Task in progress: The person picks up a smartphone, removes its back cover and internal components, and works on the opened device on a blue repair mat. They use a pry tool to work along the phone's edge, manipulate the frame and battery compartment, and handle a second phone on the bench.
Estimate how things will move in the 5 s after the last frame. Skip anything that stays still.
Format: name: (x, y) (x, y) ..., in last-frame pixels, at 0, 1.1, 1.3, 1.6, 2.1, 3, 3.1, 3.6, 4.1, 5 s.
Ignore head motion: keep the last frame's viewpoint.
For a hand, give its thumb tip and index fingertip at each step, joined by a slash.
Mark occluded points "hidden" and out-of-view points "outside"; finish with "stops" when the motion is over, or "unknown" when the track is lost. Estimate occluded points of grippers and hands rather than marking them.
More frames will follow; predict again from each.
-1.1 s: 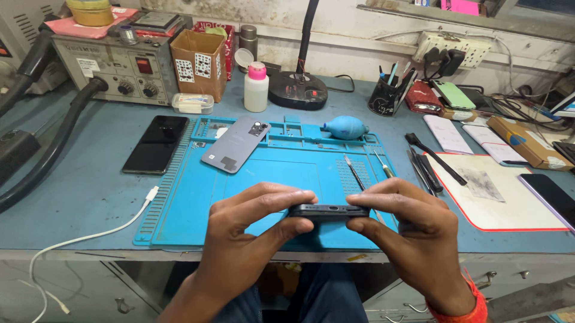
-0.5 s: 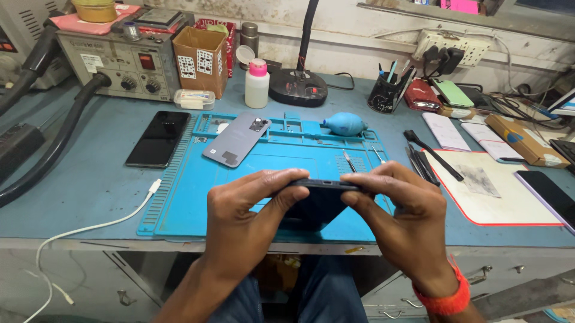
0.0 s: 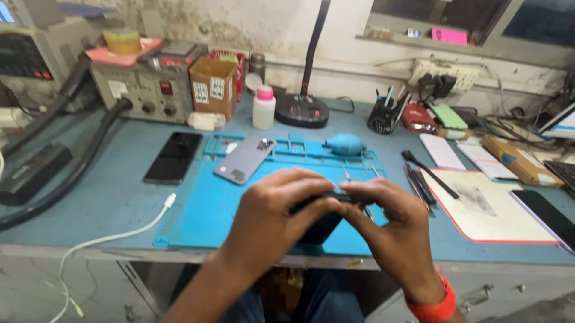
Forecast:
dark smartphone without back cover: (321, 220) (322, 213) (319, 216) (312, 214) (314, 216) (310, 213) (310, 214) (309, 209) (306, 203) (313, 183)
left hand: (333, 203)/(328, 186) (306, 206)/(303, 180) (301, 212)/(301, 184) (294, 204)/(294, 182) (297, 205)/(295, 184) (285, 221)/(284, 200) (285, 220)/(284, 201) (285, 228)/(284, 205) (279, 234)/(279, 201) (302, 228)/(297, 207)
right hand: (338, 208)/(344, 188) (351, 206)/(353, 189) (350, 212)/(352, 191) (341, 219)/(346, 189) (346, 214)/(348, 193) (330, 225)/(334, 203) (331, 226)/(334, 206) (322, 229)/(327, 205) (316, 235)/(320, 208) (320, 219)/(324, 189)

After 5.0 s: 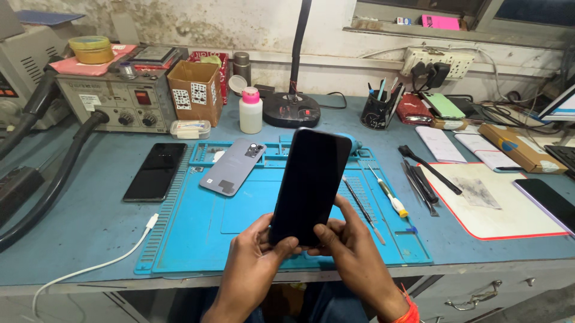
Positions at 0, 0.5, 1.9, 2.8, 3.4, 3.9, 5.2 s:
dark smartphone without back cover: (308, 188) (294, 202) (296, 203) (296, 184) (289, 207) (309, 211) (304, 228)
left hand: (299, 238)/(292, 215) (277, 210)/(262, 182) (235, 205)/(243, 180) (265, 210)/(277, 201) (266, 199)/(272, 186) (259, 184)/(272, 180) (272, 250)/(268, 197)
right hand: (317, 227)/(320, 193) (320, 224)/(316, 205) (331, 208)/(338, 177) (316, 207)/(308, 191) (322, 198)/(307, 190) (312, 184)/(303, 182) (339, 258)/(336, 210)

